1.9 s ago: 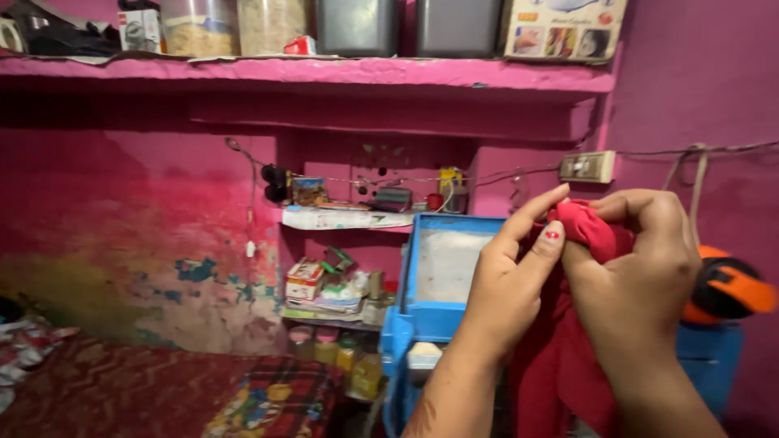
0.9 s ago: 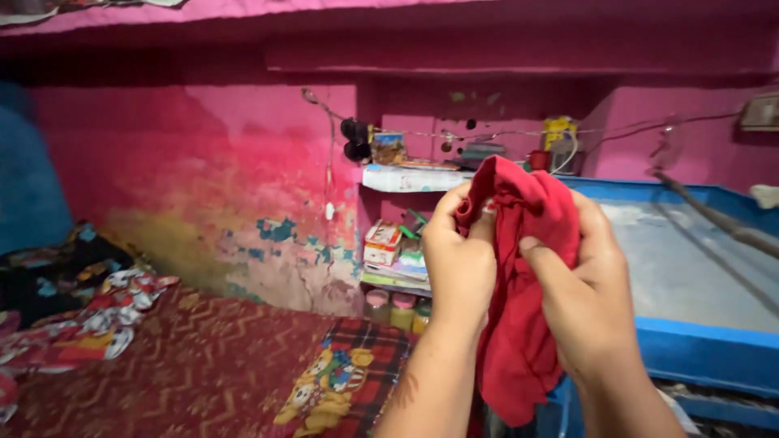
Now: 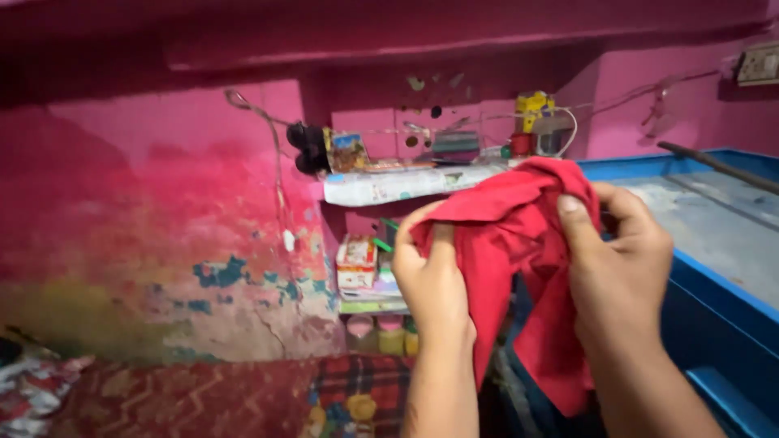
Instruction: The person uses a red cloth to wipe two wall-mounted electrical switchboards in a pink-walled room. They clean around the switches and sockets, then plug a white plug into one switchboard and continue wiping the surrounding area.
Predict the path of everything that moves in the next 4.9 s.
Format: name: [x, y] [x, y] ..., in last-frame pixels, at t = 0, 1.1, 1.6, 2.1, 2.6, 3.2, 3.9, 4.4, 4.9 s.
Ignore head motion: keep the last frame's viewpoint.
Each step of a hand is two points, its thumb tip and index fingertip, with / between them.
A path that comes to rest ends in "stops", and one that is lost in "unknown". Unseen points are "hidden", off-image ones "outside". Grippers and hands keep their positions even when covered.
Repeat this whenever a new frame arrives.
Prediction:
red cloth: [523, 249] [624, 200] [656, 186] [688, 129] [661, 156] [674, 155] [665, 140] outside outside
left hand: [448, 212]/[444, 200] [572, 150]/[571, 144] [600, 145]/[603, 139] [684, 90]/[656, 58] [658, 112]/[660, 99] [680, 124]/[682, 117] [654, 115]/[666, 106] outside outside
right hand: [567, 201]/[569, 194] [661, 202]/[678, 208] [627, 209]/[696, 163] [692, 153]/[726, 95] [682, 148]/[700, 125] [661, 160]/[698, 134] [666, 144]/[706, 122] outside outside

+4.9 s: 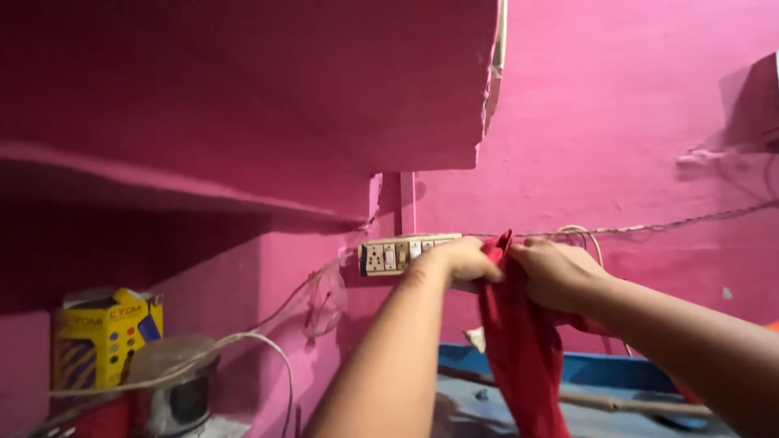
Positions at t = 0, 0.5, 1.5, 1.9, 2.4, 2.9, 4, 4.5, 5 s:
red cloth: [521, 335] [581, 312] [550, 373] [552, 370] [509, 327] [509, 369] [506, 375] [489, 372] [494, 365]
white plug with cord: [476, 339] [476, 339] [467, 337] [466, 330] [457, 268] [467, 290] [464, 310] [451, 296] [458, 288]
left hand: [499, 279]/[499, 276] [452, 262]/[454, 264] [457, 314]/[453, 300] [454, 322]/[449, 314] [464, 278]/[452, 280] [475, 299]/[455, 278] [468, 320]/[463, 287] [456, 309]/[434, 282] [456, 308]/[447, 270]
right hand: [527, 278]/[513, 262] [537, 227]/[528, 229] [480, 342]/[468, 330] [485, 359]/[476, 346] [466, 294]/[463, 290] [485, 308]/[482, 290] [479, 334]/[476, 297] [474, 332]/[478, 290] [486, 318]/[488, 291]

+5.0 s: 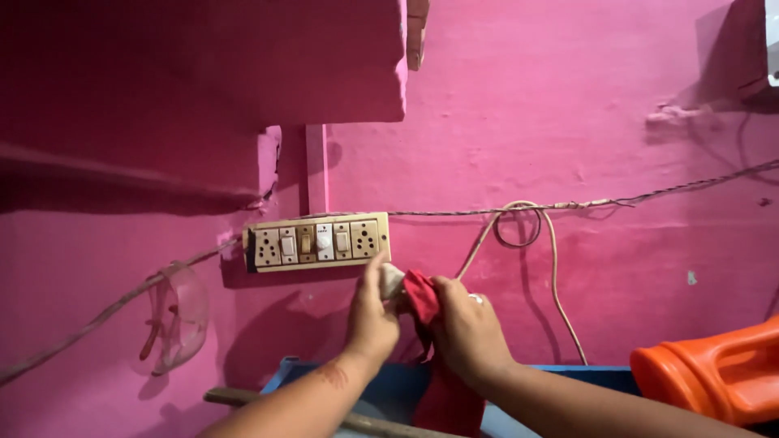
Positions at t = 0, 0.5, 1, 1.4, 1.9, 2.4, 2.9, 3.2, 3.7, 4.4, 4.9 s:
red cloth: [441, 377] [440, 368] [444, 379] [445, 379] [450, 380] [451, 376] [448, 379] [450, 378] [448, 376] [456, 362] [454, 366]
white plug with cord: [391, 281] [387, 278] hidden hidden hidden hidden [402, 288] [411, 299] [413, 296] [416, 292] [413, 285]
left hand: [397, 301]/[385, 254] [397, 299]/[382, 264] [405, 302]/[395, 266] [415, 307]/[397, 269] [414, 305]/[400, 268] [416, 307]/[404, 275] [410, 304]/[400, 272] [417, 315]/[410, 288] [412, 304]/[402, 268] [427, 310]/[416, 278] [425, 300]/[413, 268]
right hand: [432, 315]/[435, 280] [426, 319]/[417, 276] [409, 319]/[396, 295] [414, 317]/[396, 295] [418, 305]/[410, 279] [425, 305]/[412, 279] [420, 305]/[421, 275] [427, 296]/[422, 269] [420, 311]/[408, 288] [438, 294]/[438, 264] [441, 294]/[436, 265]

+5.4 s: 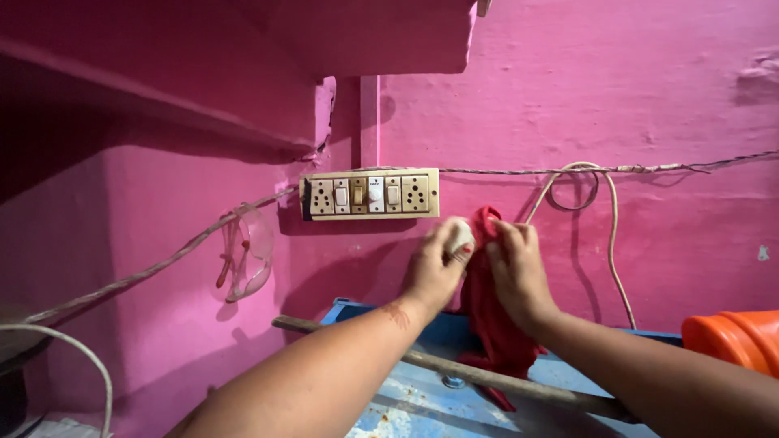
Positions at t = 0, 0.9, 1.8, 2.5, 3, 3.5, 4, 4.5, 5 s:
red cloth: [493, 322] [502, 329] [506, 336] [501, 327] [496, 338] [507, 336] [507, 335] [505, 338] [503, 342]
white plug with cord: [458, 237] [481, 261] [470, 255] [449, 247] [458, 260] [467, 273] [460, 261] stops
left hand: [473, 243]/[461, 223] [483, 268]/[482, 249] [495, 268]/[461, 253] [460, 251]/[442, 245] [446, 279]/[444, 245] [460, 278]/[458, 254] [453, 281]/[455, 252] [455, 283]/[450, 258] [449, 275]/[454, 259]
right hand: [492, 246]/[495, 220] [498, 273]/[485, 235] [476, 276]/[490, 250] [493, 265]/[505, 247] [469, 285]/[462, 239] [466, 289]/[470, 247] [464, 283]/[477, 258] [471, 284]/[471, 249] [458, 277]/[480, 262]

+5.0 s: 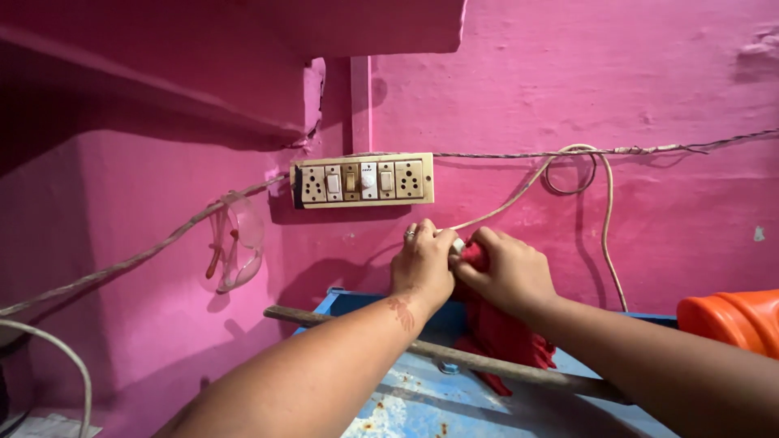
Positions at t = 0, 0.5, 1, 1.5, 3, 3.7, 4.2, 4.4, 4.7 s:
red cloth: [503, 328] [510, 326] [499, 325] [502, 321] [488, 311] [498, 297] [507, 321] [512, 330] [508, 316]
white plug with cord: [456, 248] [461, 249] [459, 247] [457, 245] [454, 172] [480, 141] [469, 163] [465, 173] [458, 188]
left hand: [447, 262]/[452, 246] [455, 265]/[453, 246] [440, 252]/[441, 242] [469, 254]/[445, 250] [440, 184]/[459, 199] [470, 171]/[480, 183] [449, 186]/[467, 195] [457, 193]/[472, 221] [459, 190]/[479, 224]
right hand: [456, 264]/[478, 248] [460, 261]/[477, 253] [461, 272]/[451, 231] [481, 244]/[486, 235] [468, 237]/[461, 192] [498, 185]/[487, 150] [486, 205]/[462, 176] [481, 214]/[458, 184] [501, 199]/[481, 161]

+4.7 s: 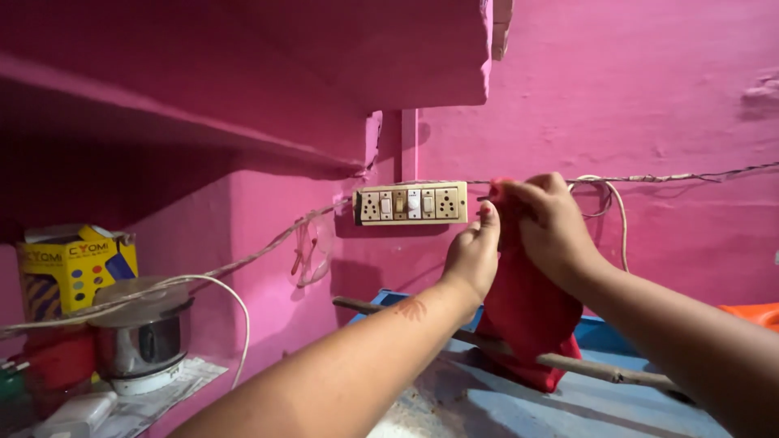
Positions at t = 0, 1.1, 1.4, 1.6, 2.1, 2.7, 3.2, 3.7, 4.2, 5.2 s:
red cloth: [526, 298] [525, 297] [518, 308] [533, 305] [543, 313] [544, 292] [529, 294] [539, 294] [524, 281] [596, 264]
white plug with cord: [489, 204] [498, 202] [498, 197] [498, 194] [498, 185] [514, 195] [511, 183] [484, 187] [489, 176] [512, 155]
left hand: [489, 206]/[506, 232] [496, 211]/[500, 241] [478, 208]/[499, 212] [490, 195]/[506, 200] [490, 181]/[505, 200] [497, 191]/[480, 202] [521, 218]/[498, 166] [504, 182]/[489, 176] [497, 178]/[480, 180] [516, 167]/[506, 148]
right hand: [521, 213]/[505, 185] [529, 216]/[513, 175] [496, 237]/[474, 187] [497, 212]/[484, 176] [505, 234]/[526, 223] [502, 209]/[499, 197] [508, 198]/[519, 196] [509, 202]/[512, 181] [518, 180]/[524, 162] [544, 181]/[547, 175]

